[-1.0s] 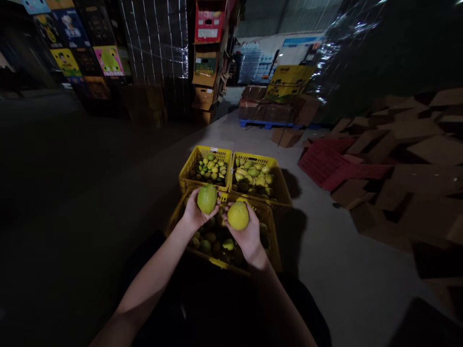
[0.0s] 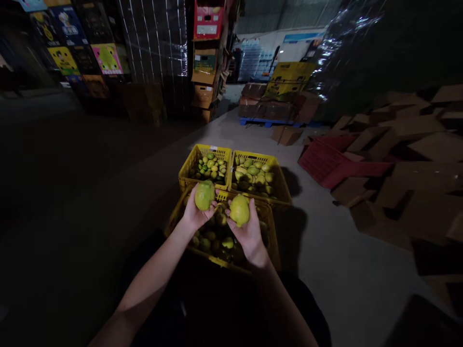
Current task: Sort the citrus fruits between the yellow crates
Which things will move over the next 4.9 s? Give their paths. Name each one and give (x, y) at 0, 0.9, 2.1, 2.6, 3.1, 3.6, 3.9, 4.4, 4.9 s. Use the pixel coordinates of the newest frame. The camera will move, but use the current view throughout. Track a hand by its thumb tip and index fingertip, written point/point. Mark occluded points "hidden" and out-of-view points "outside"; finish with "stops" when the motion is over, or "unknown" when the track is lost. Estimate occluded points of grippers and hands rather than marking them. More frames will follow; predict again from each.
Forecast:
large yellow-green lemon: (205, 196) (205, 200) (234, 208) (236, 211) (238, 217) (254, 210) (248, 208) (246, 208) (241, 202)
bright yellow lemon: (239, 210) hidden (207, 200) (207, 205) (212, 208) (209, 198) (216, 198) stops
left hand: (201, 185)/(213, 185) (201, 188)/(211, 187) (203, 195)/(209, 190) (203, 195)/(211, 193) (211, 194)/(221, 196) (207, 187)/(218, 182) (212, 187)/(218, 177) (213, 190)/(218, 180) (209, 192)/(215, 187)

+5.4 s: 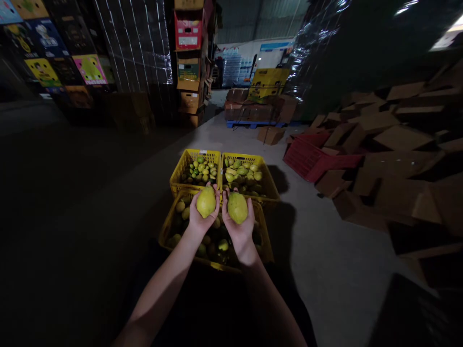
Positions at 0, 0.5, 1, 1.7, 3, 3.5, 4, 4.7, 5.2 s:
large yellow-green lemon: (237, 207) (240, 213) (238, 212) (211, 231) hidden hidden hidden hidden hidden
bright yellow lemon: (206, 201) (209, 208) (207, 207) (168, 199) hidden hidden hidden hidden hidden
left hand: (204, 192)/(207, 183) (206, 196)/(210, 189) (204, 198)/(209, 190) (164, 194)/(171, 183) unknown
right hand: (247, 197)/(239, 191) (252, 199)/(244, 196) (251, 199)/(240, 193) (212, 212)/(215, 214) (256, 213)/(257, 211) (253, 219)/(253, 218) (226, 280)/(226, 279) (233, 296)/(235, 295) (242, 311)/(239, 306)

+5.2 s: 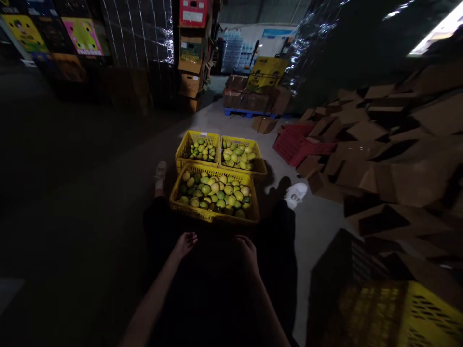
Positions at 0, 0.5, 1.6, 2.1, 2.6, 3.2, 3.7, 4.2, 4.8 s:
oval green lemon: hidden hidden (234, 211) hidden hidden (224, 216) (227, 217) (227, 211) (224, 214)
small yellow lemon: hidden hidden hidden hidden (197, 192) (202, 213) (202, 215) (204, 211) (200, 210)
left hand: (190, 235)/(194, 233) (191, 238)/(195, 239) (228, 200)/(228, 200) (201, 208)/(200, 204) (196, 186)/(203, 195) (202, 199)/(207, 209) (203, 202)/(205, 209) (202, 201)/(206, 206) (196, 200)/(206, 202)
right hand: (240, 237)/(237, 237) (260, 258)/(258, 262) (234, 216)/(237, 207) (269, 271)/(266, 276) unknown

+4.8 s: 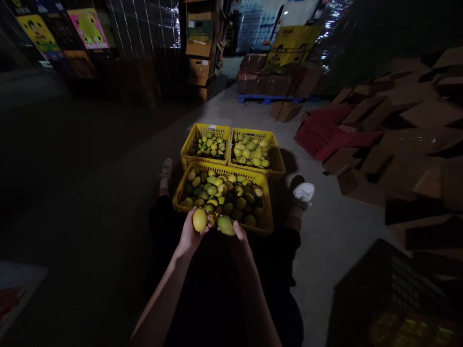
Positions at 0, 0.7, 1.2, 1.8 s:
oval green lemon: (226, 226) (224, 234) (228, 227) (228, 240)
small yellow lemon: (200, 220) (200, 228) (203, 218) (200, 231)
left hand: (196, 207)/(206, 211) (202, 211)/(207, 226) (199, 212)/(209, 211) (206, 216)/(205, 226)
right hand: (232, 219)/(225, 223) (212, 232)/(216, 231) (234, 217)/(225, 217) (232, 223)/(223, 228)

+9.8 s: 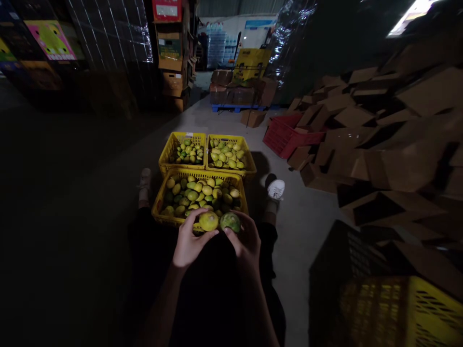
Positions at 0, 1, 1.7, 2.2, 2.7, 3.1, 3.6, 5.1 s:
dark green lemon: (230, 224) (227, 228) (228, 235) (229, 229) (225, 218) (206, 218) (204, 217) (195, 265)
blemished yellow lemon: (208, 221) (207, 221) (198, 227) (200, 223) (206, 232) (203, 236) (229, 230) (238, 265)
left hand: (216, 230)/(208, 211) (215, 229)/(205, 211) (199, 212)/(203, 216) (199, 211)/(205, 206) (202, 219)/(210, 207) (202, 216)/(209, 211) (197, 209)/(201, 203) (203, 252)/(202, 260)
right hand: (226, 227)/(234, 214) (232, 224)/(229, 214) (232, 219)/(223, 227) (235, 219)/(227, 217) (221, 221)/(224, 206) (196, 244)/(203, 225) (224, 234)/(234, 220) (237, 248)/(237, 252)

